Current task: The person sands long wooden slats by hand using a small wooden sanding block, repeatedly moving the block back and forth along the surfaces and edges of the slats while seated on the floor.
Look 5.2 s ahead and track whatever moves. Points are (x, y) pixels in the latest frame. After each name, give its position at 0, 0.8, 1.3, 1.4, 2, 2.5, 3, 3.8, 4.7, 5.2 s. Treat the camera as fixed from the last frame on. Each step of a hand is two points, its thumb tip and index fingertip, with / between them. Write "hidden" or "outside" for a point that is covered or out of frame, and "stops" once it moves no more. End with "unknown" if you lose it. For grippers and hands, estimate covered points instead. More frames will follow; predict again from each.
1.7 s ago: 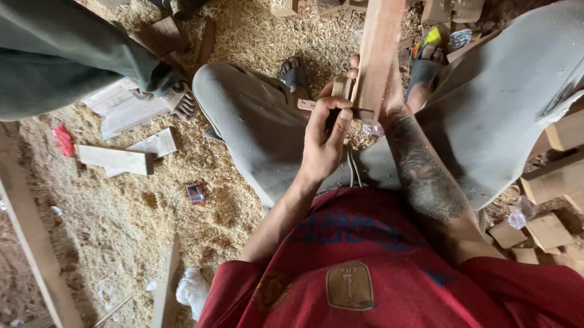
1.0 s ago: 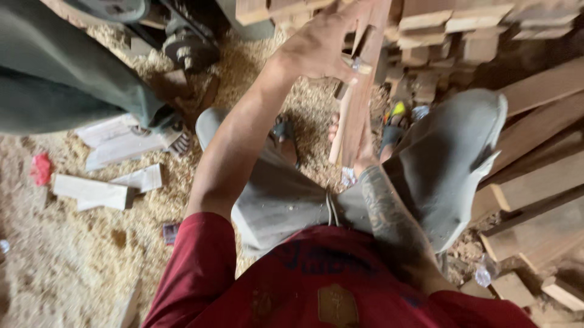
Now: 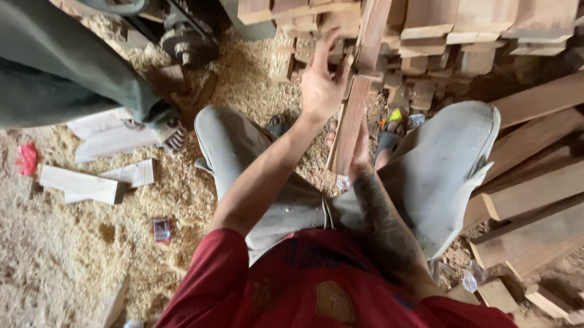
small wooden hand tool with crossbar: (350, 69) (361, 81) (344, 153) (343, 158) (351, 130) (349, 131) (334, 168) (337, 163) (335, 162) (340, 137)
long reddish wooden slat: (361, 77) (359, 109) (364, 123) (363, 125) (365, 111) (361, 105) (355, 116) (353, 119) (352, 113) (353, 101)
left hand: (350, 62)/(337, 38) (374, 84)/(377, 79) (356, 158)/(359, 158) (356, 163)/(358, 162) (358, 148)/(364, 141) (354, 148)/(355, 132) (344, 174)/(346, 177) (349, 169)/(349, 168) (349, 169)/(348, 168) (350, 145)/(351, 148)
right hand: (366, 117)/(340, 116) (373, 121)/(356, 110) (377, 117)/(352, 107) (378, 116)/(352, 107) (377, 112)/(349, 105) (372, 108)/(345, 104) (376, 105)/(347, 100) (376, 107)/(347, 99) (374, 110)/(346, 105) (368, 107)/(342, 102)

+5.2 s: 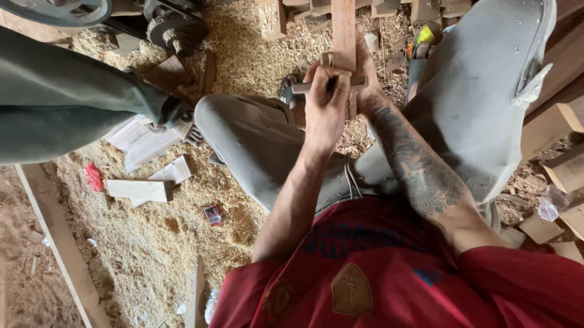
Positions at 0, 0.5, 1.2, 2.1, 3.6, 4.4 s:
small wooden hand tool with crossbar: (329, 79) (335, 105) (328, 94) (321, 75) (280, 105) outside
long reddish wooden slat: (344, 38) (346, 33) (335, 16) (335, 21) (333, 98) (323, 103)
left hand: (343, 84)/(345, 87) (350, 87)/(352, 92) (343, 75)/(345, 66) (343, 91)/(338, 79) (304, 131)/(289, 100) outside
right hand: (361, 37)/(334, 45) (362, 38)/(335, 39) (359, 32)/(318, 74) (363, 27)/(331, 39) outside outside

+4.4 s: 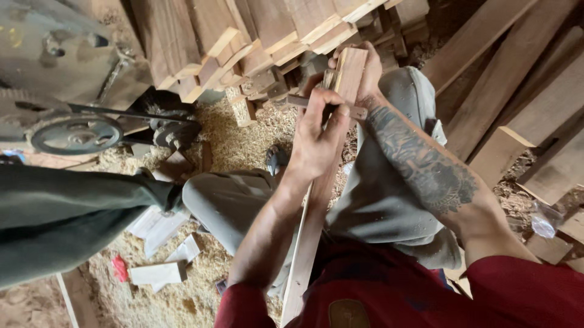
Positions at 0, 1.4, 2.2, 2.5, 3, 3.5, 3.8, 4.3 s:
small wooden hand tool with crossbar: (327, 98) (332, 46) (338, 66) (339, 65) (340, 115) (339, 84) (345, 94) (338, 67)
long reddish wooden slat: (321, 182) (314, 179) (325, 178) (326, 180) (332, 187) (327, 191) (330, 192) (324, 190)
left hand: (345, 111)/(340, 105) (348, 49)/(350, 51) (358, 77)/(359, 71) (361, 83)/(365, 83) (361, 99)/(361, 95) (358, 105)/(358, 101) (360, 106)/(360, 101) (358, 82)/(356, 85)
right hand: (369, 37)/(342, 51) (364, 58)/(342, 60) (360, 51)/(336, 57) (360, 54)/(338, 64) (374, 43)/(357, 50) (370, 54)/(348, 64) (374, 44)/(351, 55) (360, 57)/(348, 61)

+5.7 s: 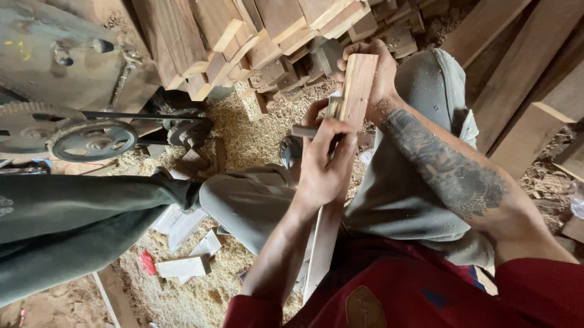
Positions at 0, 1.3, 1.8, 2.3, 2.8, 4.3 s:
small wooden hand tool with crossbar: (333, 128) (342, 67) (306, 128) (294, 226) (211, 322) outside
long reddish wooden slat: (339, 180) (333, 186) (341, 176) (343, 181) (212, 302) outside
left hand: (352, 136)/(351, 133) (362, 72)/(363, 74) (296, 124)/(297, 123) (308, 246)/(294, 205) outside/(209, 305) outside
right hand: (371, 42)/(349, 56) (350, 66)/(354, 58) (397, 44)/(358, 59) (364, 47)/(344, 64) (236, 111)/(231, 116) (254, 313)/(253, 303)

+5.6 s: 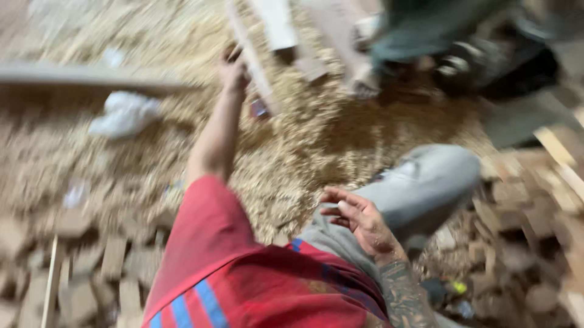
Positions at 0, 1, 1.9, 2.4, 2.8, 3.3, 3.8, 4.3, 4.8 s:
small wooden hand tool with crossbar: (234, 56) hidden hidden hidden hidden (449, 129) (536, 208) (532, 205) (530, 202)
left hand: (246, 51)/(234, 35) outside outside outside (291, 197)/(288, 187) (444, 134)/(446, 131) (530, 207)/(532, 211) (524, 201)/(528, 210) (524, 202)/(525, 205)
right hand: (345, 204)/(331, 190) outside outside outside (373, 144)/(365, 131) (506, 171)/(496, 170) (568, 258)/(560, 257) (577, 278)/(574, 278) outside

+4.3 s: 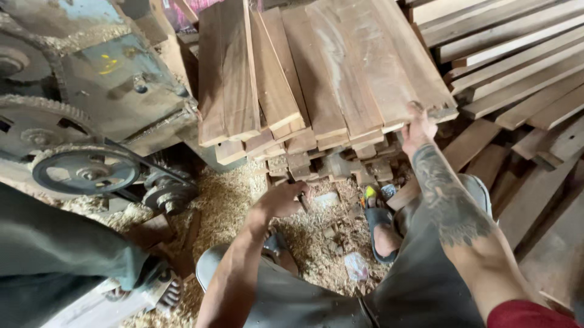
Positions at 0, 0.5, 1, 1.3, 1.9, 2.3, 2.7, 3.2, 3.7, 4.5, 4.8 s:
small wooden hand tool with crossbar: (297, 191) (299, 188) (300, 189) (298, 195) (291, 204) (301, 205) (314, 194) (359, 174) (357, 172) (350, 153) (354, 153)
long pale wooden plank: (383, 59) (388, 67) (340, 83) (346, 79) (345, 99) (344, 99) (361, 108) (363, 119) (359, 126) stops
left hand: (289, 206)/(308, 190) (297, 197)/(305, 190) (296, 203)/(307, 193) (298, 204)/(307, 199) (295, 214)/(301, 209) (306, 214)/(308, 202) (314, 194)/(315, 185) (369, 176)/(366, 169) (367, 169)/(364, 168) (361, 160)/(364, 158) (364, 159)/(365, 156)
right hand: (410, 106)/(414, 105) (411, 114)/(416, 112) (352, 149)/(369, 129) (346, 141)/(351, 132) (371, 148)/(368, 146) (360, 169)/(364, 144) (374, 136)/(357, 144) (369, 158)/(351, 165) (366, 157)/(347, 167) (370, 157)/(352, 165) (368, 157)/(357, 158)

